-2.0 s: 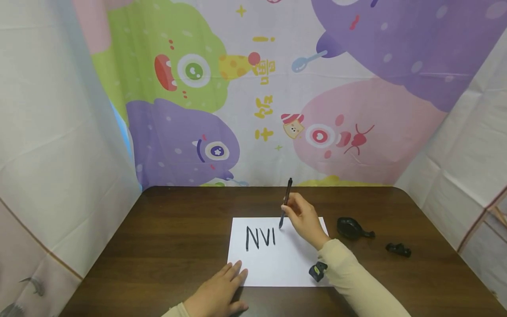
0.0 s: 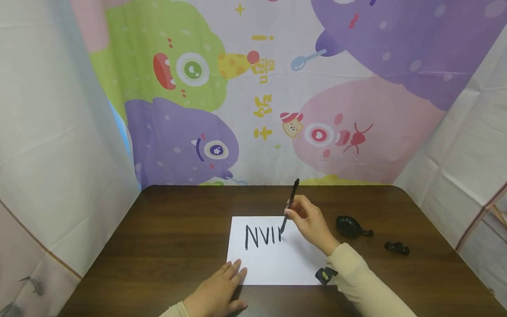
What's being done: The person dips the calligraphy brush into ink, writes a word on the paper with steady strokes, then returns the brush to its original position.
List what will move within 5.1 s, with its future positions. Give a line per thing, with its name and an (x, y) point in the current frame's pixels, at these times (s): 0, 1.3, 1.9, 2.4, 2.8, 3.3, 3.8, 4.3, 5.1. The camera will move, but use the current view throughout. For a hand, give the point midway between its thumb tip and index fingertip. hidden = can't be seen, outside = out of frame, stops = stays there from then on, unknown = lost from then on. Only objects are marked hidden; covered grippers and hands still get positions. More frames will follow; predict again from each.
black calligraphy brush: (289, 206) (290, 199) (292, 202) (293, 205) (290, 207) (285, 209) (279, 211) (289, 201) (308, 194)
right hand: (282, 206) (284, 198) (286, 201) (286, 203) (284, 205) (279, 208) (273, 209) (282, 201) (301, 195)

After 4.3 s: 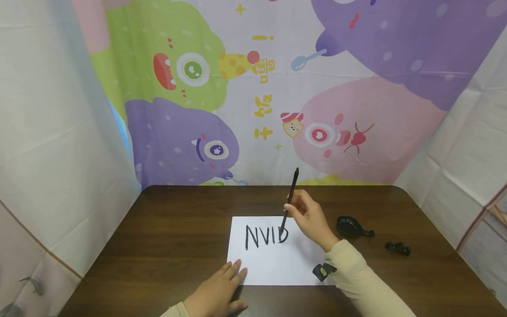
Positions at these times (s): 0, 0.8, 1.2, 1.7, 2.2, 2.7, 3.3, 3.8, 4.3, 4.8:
black calligraphy brush: (289, 201) (308, 195) (310, 195) (307, 198) (304, 202) (303, 204) (302, 209) (301, 212) (304, 209) (313, 198)
right hand: (282, 201) (302, 195) (303, 195) (300, 197) (297, 200) (296, 204) (295, 208) (294, 212) (298, 208) (306, 198)

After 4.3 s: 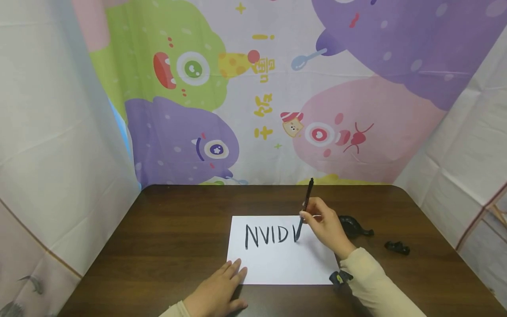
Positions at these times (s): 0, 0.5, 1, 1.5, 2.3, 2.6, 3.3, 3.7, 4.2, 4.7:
black calligraphy brush: (304, 209) (313, 198) (312, 199) (308, 203) (306, 211) (304, 214) (319, 195) (316, 198) (317, 202) (319, 207)
right hand: (298, 207) (306, 197) (303, 198) (300, 202) (299, 210) (298, 213) (311, 196) (308, 198) (309, 202) (311, 207)

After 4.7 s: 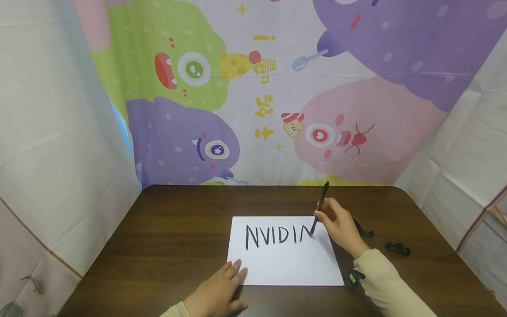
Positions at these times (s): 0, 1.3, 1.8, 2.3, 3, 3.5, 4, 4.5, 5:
black calligraphy brush: (319, 208) (323, 202) (317, 205) (318, 206) (320, 205) (320, 205) (331, 192) (349, 181) (375, 173)
right hand: (311, 208) (314, 202) (309, 205) (309, 205) (312, 205) (313, 204) (322, 193) (339, 181) (365, 174)

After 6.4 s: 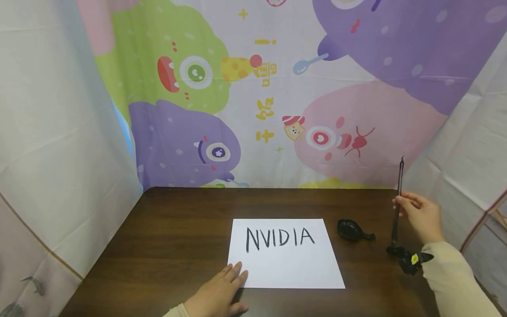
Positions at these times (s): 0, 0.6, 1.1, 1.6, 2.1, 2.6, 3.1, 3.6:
black calligraphy brush: (398, 203) (396, 214) (395, 224) (395, 229) (393, 234) stops
right hand: (387, 194) (386, 205) (385, 212) (384, 217) (383, 219) (382, 222) stops

